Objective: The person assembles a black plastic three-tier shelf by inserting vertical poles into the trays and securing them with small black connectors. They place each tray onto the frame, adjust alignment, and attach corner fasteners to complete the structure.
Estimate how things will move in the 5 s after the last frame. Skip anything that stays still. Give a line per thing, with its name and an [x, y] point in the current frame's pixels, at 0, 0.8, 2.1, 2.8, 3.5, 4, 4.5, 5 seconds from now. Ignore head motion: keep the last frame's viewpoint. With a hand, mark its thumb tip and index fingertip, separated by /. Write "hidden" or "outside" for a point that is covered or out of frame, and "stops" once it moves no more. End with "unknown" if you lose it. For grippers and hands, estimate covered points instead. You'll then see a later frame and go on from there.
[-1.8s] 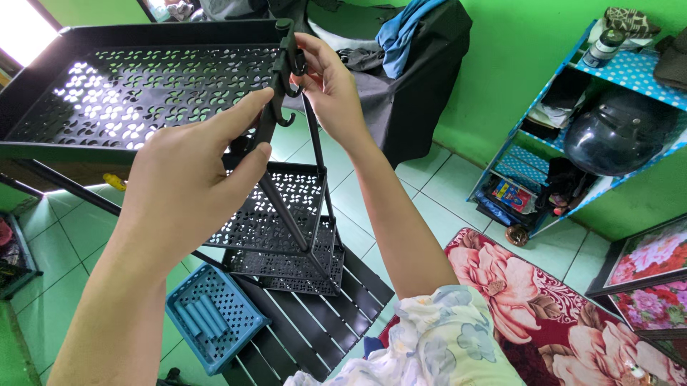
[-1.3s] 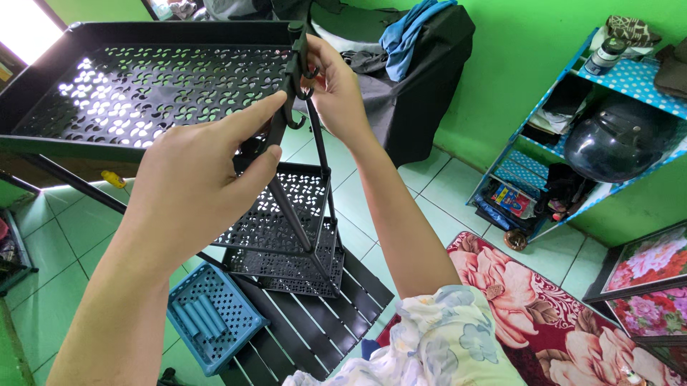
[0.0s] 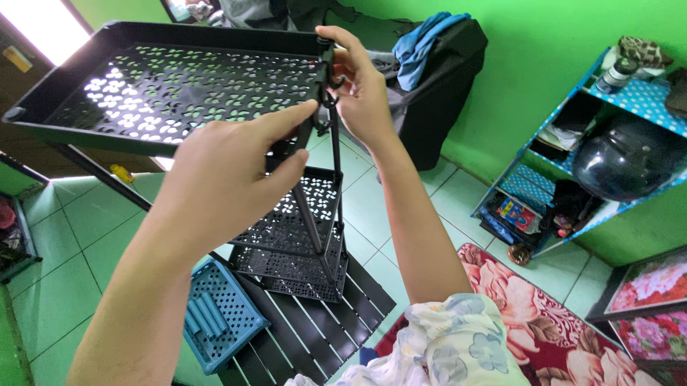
black plastic tiered shelf: [258, 172] [230, 175] [238, 170] [243, 174] [244, 176] [244, 186] [244, 192] [250, 185]
left hand: [303, 155]/[309, 105] [21, 131]/[34, 118] [46, 88]/[81, 106] [52, 92]/[77, 86] [54, 92]/[82, 92] [40, 86]/[96, 87] [77, 102]/[68, 67] [99, 97]/[82, 68]
right hand: [325, 87]/[319, 32] [385, 83]/[405, 36] [297, 158]/[310, 112] [301, 159]/[308, 123] [302, 157]/[311, 119] [314, 153]/[353, 100] [342, 136]/[376, 89] [358, 133]/[380, 96]

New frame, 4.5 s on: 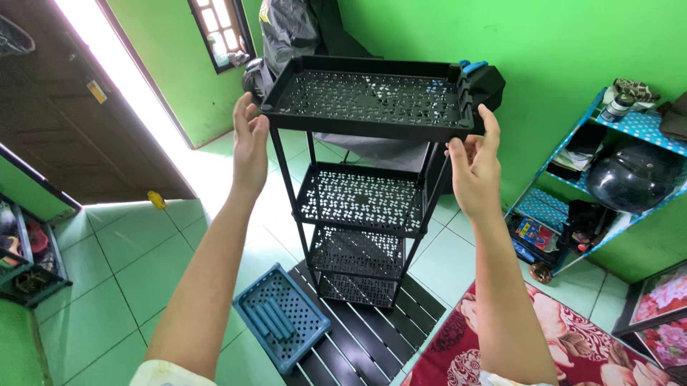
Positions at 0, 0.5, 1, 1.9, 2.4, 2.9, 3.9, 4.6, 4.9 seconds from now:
left hand: [262, 118]/[248, 96] [275, 115]/[257, 97] [272, 93]/[275, 98] [279, 100]/[276, 86] [278, 97]/[276, 86] [272, 55]/[279, 52] [303, 63]/[303, 71] [300, 66]/[300, 75] [271, 72]/[288, 86]
right hand: [453, 140]/[481, 107] [468, 137]/[481, 112] [493, 118]/[480, 125] [486, 117]/[480, 122] [486, 117]/[479, 121] [524, 63]/[509, 69] [459, 70]/[455, 78] [464, 75]/[462, 81] [504, 84]/[493, 96]

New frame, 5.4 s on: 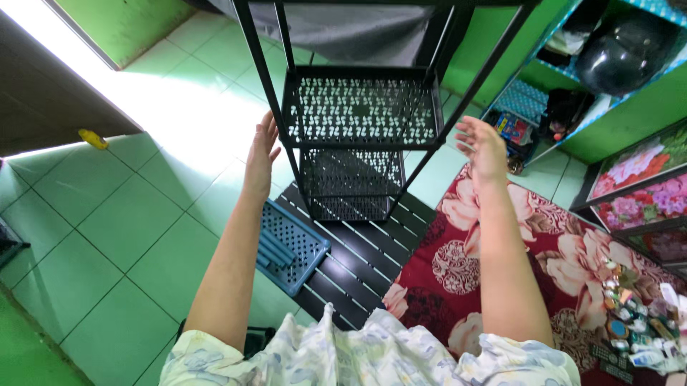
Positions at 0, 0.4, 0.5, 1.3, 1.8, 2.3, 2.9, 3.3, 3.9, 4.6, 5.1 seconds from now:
black plastic tiered shelf: [362, 102] [362, 106] [361, 105] [361, 102] [361, 101] [362, 97] [365, 93] [365, 93] [362, 82] stops
left hand: [259, 129]/[270, 112] [278, 136]/[280, 118] [281, 137]/[282, 120] [289, 131]/[279, 128] [289, 131]/[279, 130] [295, 134]/[277, 123] [291, 125]/[282, 122] [291, 124]/[281, 121] [363, 166]/[351, 129] [360, 169]/[350, 132] [355, 172]/[350, 133]
right hand: [479, 126]/[466, 119] [457, 137]/[449, 123] [455, 137]/[448, 123] [438, 132]/[442, 127] [440, 131]/[442, 131] [439, 127]/[444, 123] [440, 119]/[445, 120] [441, 119]/[444, 121] [437, 109]/[447, 109] [436, 111]/[443, 115] [438, 111]/[443, 114]

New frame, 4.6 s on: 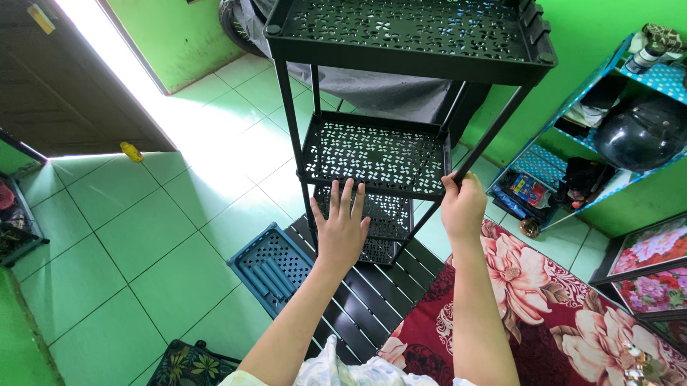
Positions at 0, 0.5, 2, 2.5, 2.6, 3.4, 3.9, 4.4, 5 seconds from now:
left hand: [367, 219]/[361, 185] [362, 221]/[361, 185] [362, 220]/[362, 183] [245, 27]/[284, 56] [261, 15]/[295, 54] [279, 27]/[292, 54] [278, 23]/[290, 53] [278, 22]/[292, 50] [280, 22]/[271, 8]
right hand: [445, 175]/[451, 179] [447, 175]/[452, 178] [442, 180]/[446, 181] [578, 51]/[531, 63] [569, 37]/[511, 60] [542, 52]/[524, 68] [540, 48]/[531, 60] [539, 43]/[522, 58] [550, 59]/[570, 33]

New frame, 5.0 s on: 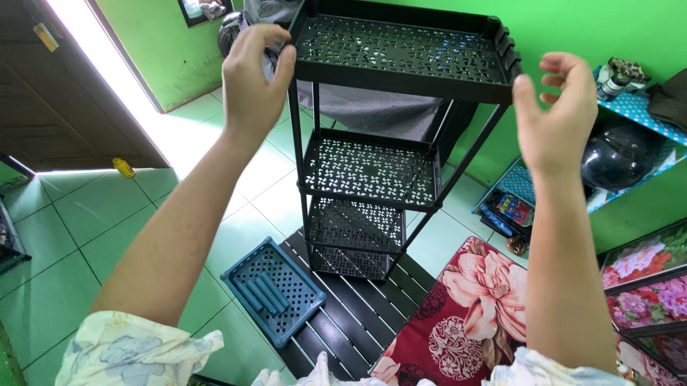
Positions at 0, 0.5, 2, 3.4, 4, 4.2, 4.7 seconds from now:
left hand: [289, 52]/[282, 40] [317, 88]/[289, 61] [291, 186]/[261, 117] unknown
right hand: [527, 90]/[543, 69] [495, 109]/[512, 98] [424, 193]/[453, 154] [328, 365]/[350, 327] [328, 326]/[349, 296] [327, 262]/[341, 242] [280, 80]/[292, 31]

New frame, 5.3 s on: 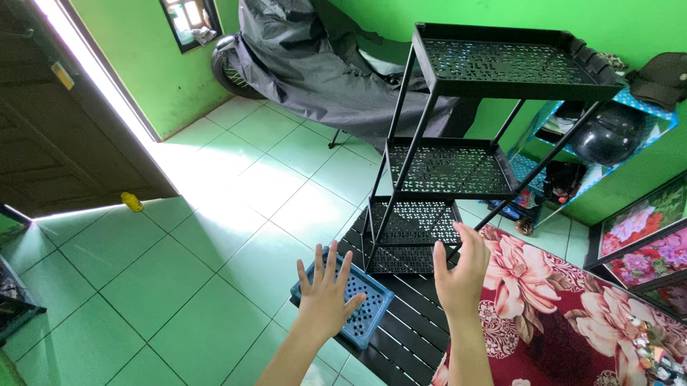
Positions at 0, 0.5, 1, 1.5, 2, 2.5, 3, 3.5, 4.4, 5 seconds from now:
left hand: [365, 295]/[347, 253] [368, 306]/[351, 261] [377, 321]/[362, 275] [388, 314]/[375, 266] [391, 181]/[387, 129] [410, 59]/[409, 71] [437, 38]/[434, 58] [445, 42]/[435, 52] [445, 41]/[437, 32] [443, 38]/[432, 35]
right hand: [437, 243]/[456, 223] [433, 255]/[449, 235] [446, 269]/[462, 249] [459, 273]/[477, 252] [454, 172]/[473, 150] [434, 107]/[459, 83] [434, 103]/[456, 83] [442, 100]/[458, 81] [436, 102]/[455, 77] [440, 107]/[459, 82]

